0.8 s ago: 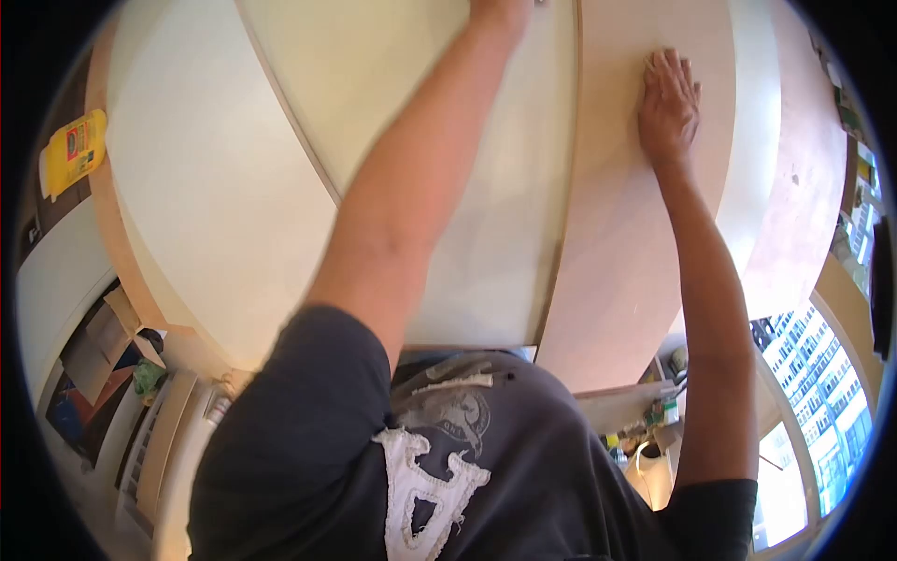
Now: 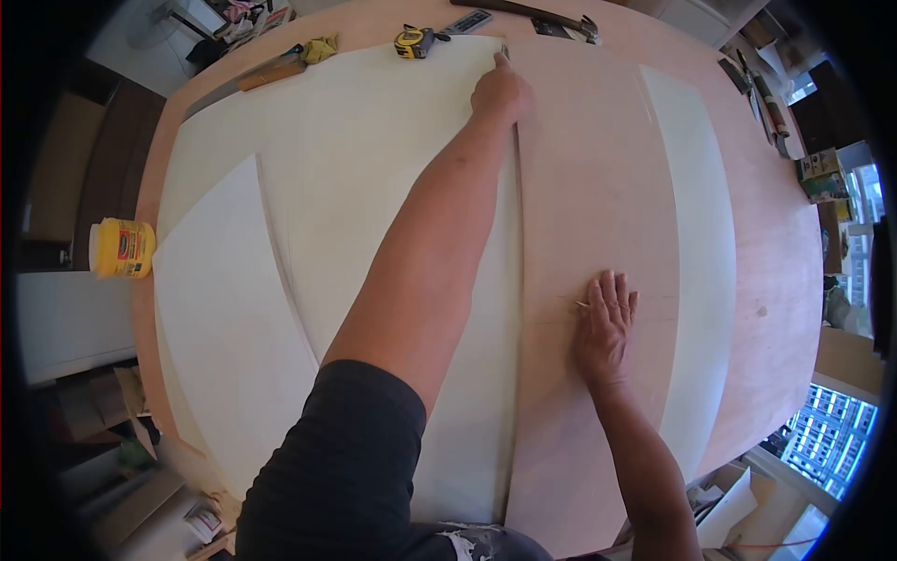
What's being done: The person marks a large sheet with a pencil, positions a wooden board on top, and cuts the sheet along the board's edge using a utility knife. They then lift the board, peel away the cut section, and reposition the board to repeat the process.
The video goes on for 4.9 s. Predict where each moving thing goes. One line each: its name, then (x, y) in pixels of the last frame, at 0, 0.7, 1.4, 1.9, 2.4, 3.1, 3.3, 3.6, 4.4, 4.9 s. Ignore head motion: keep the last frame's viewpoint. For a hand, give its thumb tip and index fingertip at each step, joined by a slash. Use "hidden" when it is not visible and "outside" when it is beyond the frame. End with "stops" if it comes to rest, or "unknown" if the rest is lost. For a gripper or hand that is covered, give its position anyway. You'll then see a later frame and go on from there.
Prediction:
metal utility knife: (506, 67) (509, 62) (509, 71) (509, 146) (508, 350) (488, 545) (460, 560) (489, 459) (492, 543) (458, 413)
left hand: (516, 90)/(491, 54) (517, 77)/(492, 41) (533, 71)/(508, 42) (527, 114)/(505, 86) (528, 327)/(506, 282) outside/(480, 545) outside (492, 488)/(479, 457) outside/(487, 536) (464, 442)/(451, 402)
right hand: (587, 311)/(595, 282) (586, 311)/(596, 281) (588, 311)/(597, 280) (588, 310)/(598, 282) (585, 307)/(589, 283) (577, 292)/(585, 265) (584, 290)/(590, 264) (585, 299)/(592, 272) (583, 279)/(586, 257) (588, 310)/(595, 283)

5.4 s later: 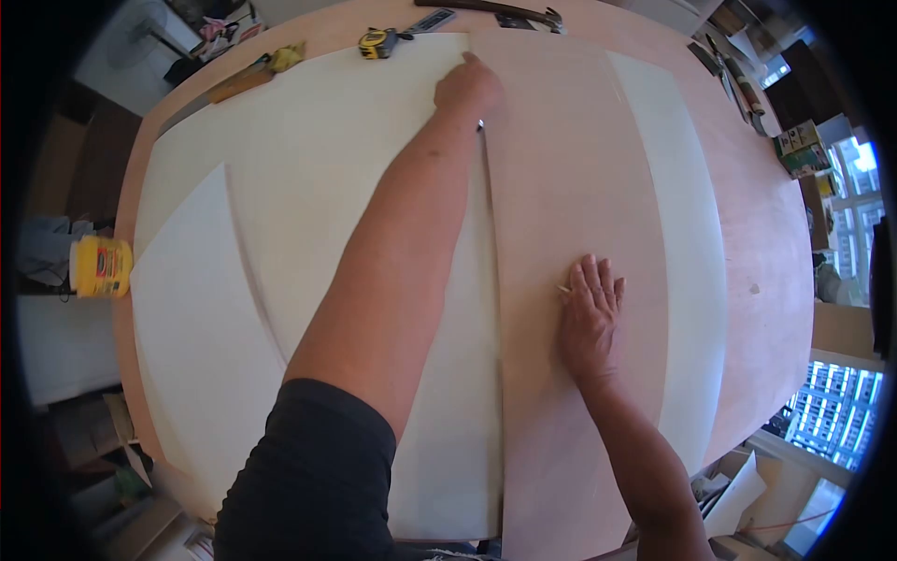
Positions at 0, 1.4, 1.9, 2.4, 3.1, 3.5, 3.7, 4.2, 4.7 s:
metal utility knife: (475, 93) (466, 141) (488, 258) (499, 470) outside (451, 376) (477, 187) (470, 72) (478, 162)
left hand: (486, 83)/(459, 53) (485, 114)/(459, 87) (500, 252)/(475, 195) (502, 500)/(482, 464) outside (459, 418)/(433, 372) (476, 212)/(458, 176) (485, 56)/(471, 47) (489, 137)/(472, 115)
right hand: (570, 297)/(578, 266) (568, 297)/(578, 266) (572, 295)/(580, 267) (564, 278)/(568, 250) (572, 296)/(577, 266) stops

